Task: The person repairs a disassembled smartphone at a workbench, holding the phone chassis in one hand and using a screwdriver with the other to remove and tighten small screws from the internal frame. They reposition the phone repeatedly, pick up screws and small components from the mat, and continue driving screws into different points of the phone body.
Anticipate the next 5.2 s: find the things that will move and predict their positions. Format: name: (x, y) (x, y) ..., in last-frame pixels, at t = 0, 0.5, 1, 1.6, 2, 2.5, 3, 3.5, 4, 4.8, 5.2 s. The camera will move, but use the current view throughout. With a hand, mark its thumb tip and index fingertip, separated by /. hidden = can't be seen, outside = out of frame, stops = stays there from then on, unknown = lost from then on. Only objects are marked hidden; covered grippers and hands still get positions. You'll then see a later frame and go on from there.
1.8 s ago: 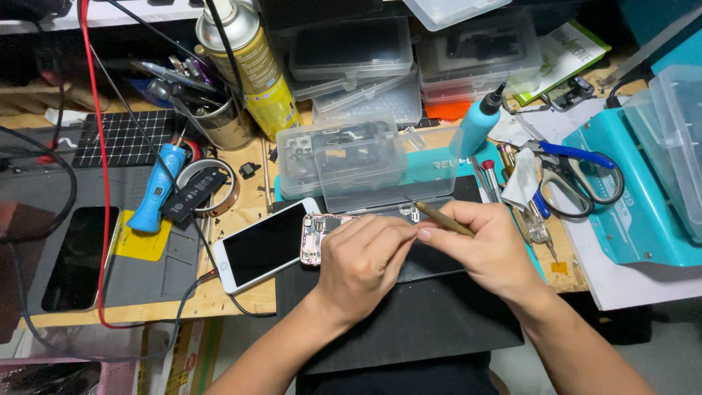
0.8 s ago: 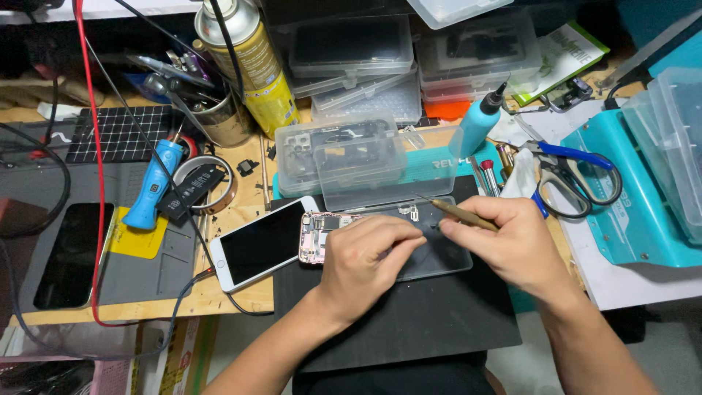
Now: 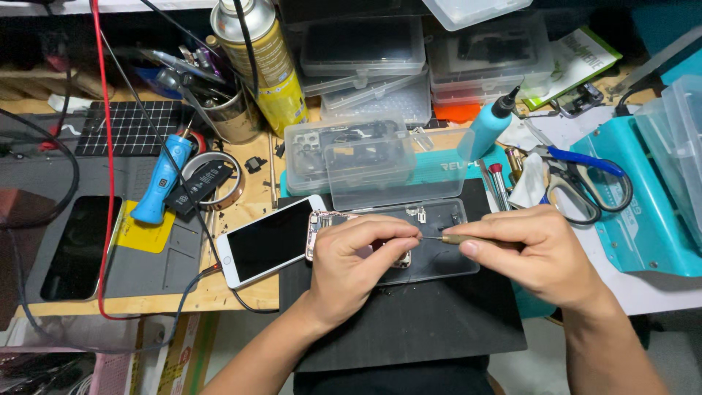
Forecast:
brass precision screwdriver: (478, 241) (476, 245) (475, 245) (473, 246) (474, 246) (472, 246) (473, 222) (463, 188) (472, 219) (464, 224) (463, 224)
left hand: (411, 243)/(412, 232) (410, 248)/(413, 237) (405, 248)/(406, 237) (407, 249)/(407, 238) (407, 246)/(404, 240) (407, 248)/(408, 241) (391, 230)/(393, 224) (384, 223)/(379, 220) (396, 232)/(390, 227) stops
right hand: (467, 248)/(452, 231) (465, 253)/(450, 235) (464, 252)/(449, 234) (464, 254)/(448, 238) (463, 254)/(448, 238) (462, 255)/(445, 237) (473, 234)/(470, 215) (463, 191)/(470, 162) (442, 234)/(534, 168) (438, 241)/(504, 187) (439, 240)/(503, 185)

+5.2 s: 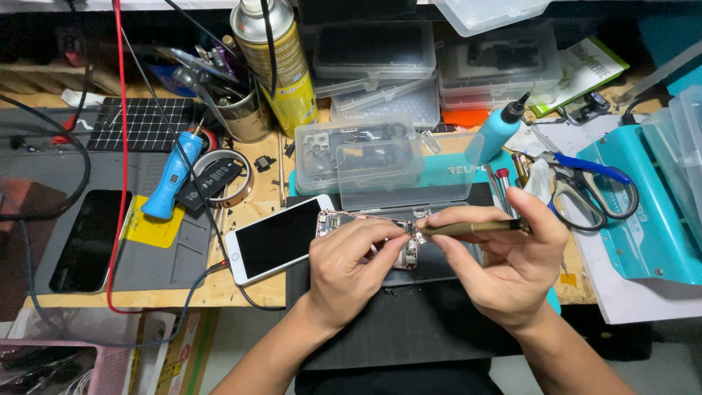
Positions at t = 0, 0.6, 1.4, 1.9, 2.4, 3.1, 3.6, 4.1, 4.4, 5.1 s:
brass precision screwdriver: (468, 227) (456, 217) (381, 232) (387, 241) (385, 242) (385, 242) (388, 244) (385, 240) (379, 240) (448, 207)
opened pink phone chassis: (366, 241) (372, 241) (382, 242) (394, 240) (395, 240) (399, 239) (400, 240) (401, 241) (399, 244) (398, 247)
left hand: (403, 235)/(397, 230) (348, 223)/(346, 217) (343, 268)/(331, 268) (356, 275)/(344, 273) (358, 276)/(345, 274) (363, 273)/(353, 272) (358, 274)/(352, 273) (360, 272)/(352, 271) (360, 269)/(353, 270) (365, 237)/(358, 231)
right hand: (443, 243)/(510, 190) (435, 233)/(485, 178) (374, 248)/(384, 188) (382, 255)/(391, 203) (378, 258)/(382, 209) (383, 258)/(380, 211) (384, 258)/(379, 208) (377, 250)/(373, 208) (385, 249)/(372, 211) (442, 220)/(452, 170)

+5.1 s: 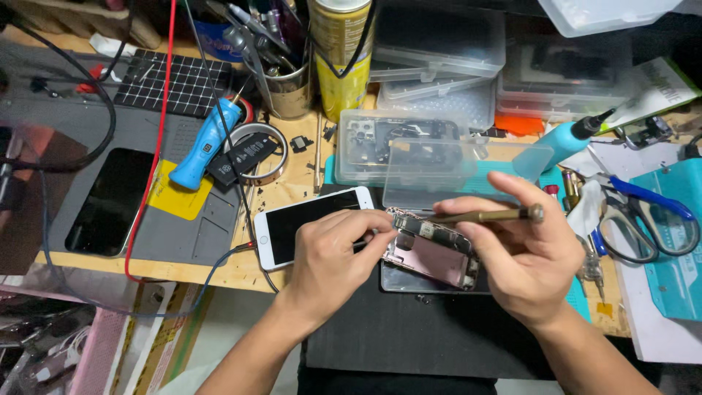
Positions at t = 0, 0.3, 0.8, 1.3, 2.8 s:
brass precision screwdriver: (483, 216) (506, 219) (506, 233) (503, 235) (459, 232)
left hand: (390, 233)/(384, 227) (425, 225)/(420, 219) (428, 231)/(421, 224) (430, 232)/(423, 227) (369, 224)/(367, 205)
right hand: (472, 228)/(494, 179) (496, 227)/(517, 206) (490, 241)/(563, 193) (485, 243)/(552, 201) (453, 247)/(489, 195)

